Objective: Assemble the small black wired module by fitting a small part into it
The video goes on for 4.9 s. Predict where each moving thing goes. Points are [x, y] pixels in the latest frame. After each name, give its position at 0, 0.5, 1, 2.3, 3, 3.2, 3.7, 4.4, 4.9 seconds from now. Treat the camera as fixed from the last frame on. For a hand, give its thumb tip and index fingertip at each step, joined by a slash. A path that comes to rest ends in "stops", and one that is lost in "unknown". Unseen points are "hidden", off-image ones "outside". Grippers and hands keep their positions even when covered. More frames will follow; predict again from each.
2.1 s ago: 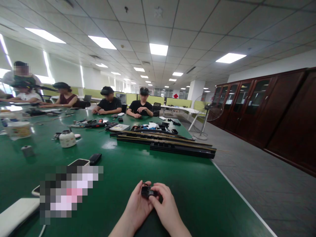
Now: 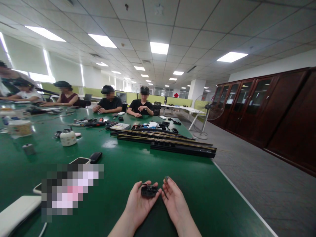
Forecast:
small silver-grey part: [166, 178] [167, 178] [167, 178] hidden [148, 191] [148, 190] [151, 187] stops
left hand: [145, 181]/[149, 183] [145, 181]/[148, 183] [145, 181]/[149, 183] [145, 182]/[148, 184] [144, 180]/[148, 182] [144, 179]/[149, 181] [146, 180]/[154, 179] stops
right hand: [169, 180]/[168, 178] [170, 179]/[168, 179] [170, 180]/[170, 179] [153, 198]/[149, 193] [154, 198]/[151, 185] [155, 197]/[152, 184] [157, 192]/[156, 181] [156, 192]/[155, 182] [156, 193]/[154, 183]

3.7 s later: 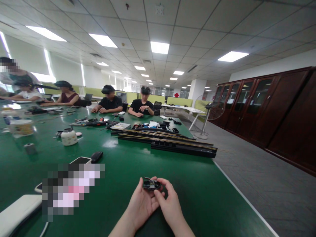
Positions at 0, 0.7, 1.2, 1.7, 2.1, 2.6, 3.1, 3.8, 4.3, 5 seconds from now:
small silver-grey part: [152, 186] [152, 186] [152, 187] [153, 188] [155, 187] [157, 184] [164, 178] [170, 177] stops
right hand: [158, 192]/[157, 180] [157, 191]/[156, 181] [157, 193]/[155, 182] [156, 194]/[154, 187] [157, 196]/[153, 190] [159, 189]/[158, 182] [164, 181]/[165, 178] [171, 179]/[171, 177] stops

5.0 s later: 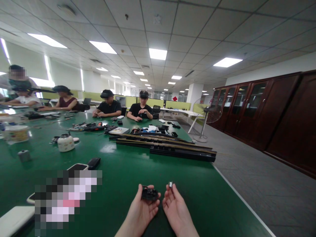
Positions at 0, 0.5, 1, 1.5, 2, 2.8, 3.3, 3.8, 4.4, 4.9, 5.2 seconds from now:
small silver-grey part: [171, 184] [170, 185] [162, 185] hidden hidden [150, 195] [150, 194] stops
right hand: [172, 184]/[171, 185] [172, 184]/[170, 186] [163, 189]/[163, 183] [153, 205]/[148, 198] [155, 204]/[149, 197] [156, 202]/[153, 188] [155, 200]/[153, 187] [156, 197]/[154, 188] [156, 196]/[154, 188] [154, 199]/[153, 189] [155, 199]/[153, 189]

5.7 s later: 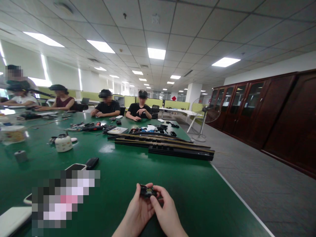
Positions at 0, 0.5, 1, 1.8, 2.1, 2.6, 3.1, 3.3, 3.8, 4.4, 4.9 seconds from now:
small silver-grey part: [149, 192] [151, 193] [153, 191] [157, 187] [162, 184] [166, 181] [168, 182] [168, 182] [168, 183] [168, 182] [164, 182]
right hand: [153, 197]/[151, 188] [152, 200]/[151, 189] [153, 201]/[150, 195] [157, 189]/[158, 185] [162, 185]/[162, 182] [169, 183]/[167, 182] [170, 183]/[169, 183] [170, 183]/[169, 183] [170, 183]/[169, 183] [170, 183]/[169, 183] [165, 184]/[167, 180]

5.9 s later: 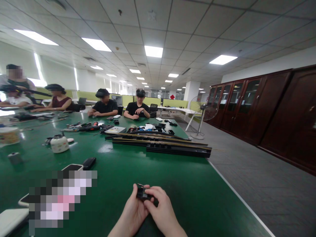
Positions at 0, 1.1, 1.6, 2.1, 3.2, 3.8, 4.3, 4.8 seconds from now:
small silver-grey part: hidden [142, 192] [144, 191] hidden hidden [153, 184] [158, 181] [162, 179]
right hand: [149, 202]/[144, 192] [153, 187]/[147, 189] [153, 189]/[149, 185] [149, 199]/[146, 193] [150, 199]/[146, 194] [154, 187]/[154, 183] [159, 183]/[159, 180] [163, 181]/[162, 179]

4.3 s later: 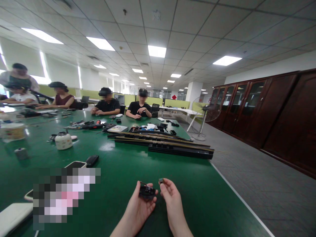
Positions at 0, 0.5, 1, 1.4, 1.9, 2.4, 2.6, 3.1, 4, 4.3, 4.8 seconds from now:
small silver-grey part: [161, 181] [164, 179] [166, 179] [165, 179] [165, 180] hidden hidden hidden [149, 189] stops
right hand: [162, 184]/[162, 180] [166, 182]/[165, 179] [167, 182]/[167, 179] [167, 181]/[167, 179] [167, 182]/[166, 178] [151, 201]/[145, 196] [152, 200]/[145, 196] [152, 202]/[145, 197] [153, 195]/[151, 186] stops

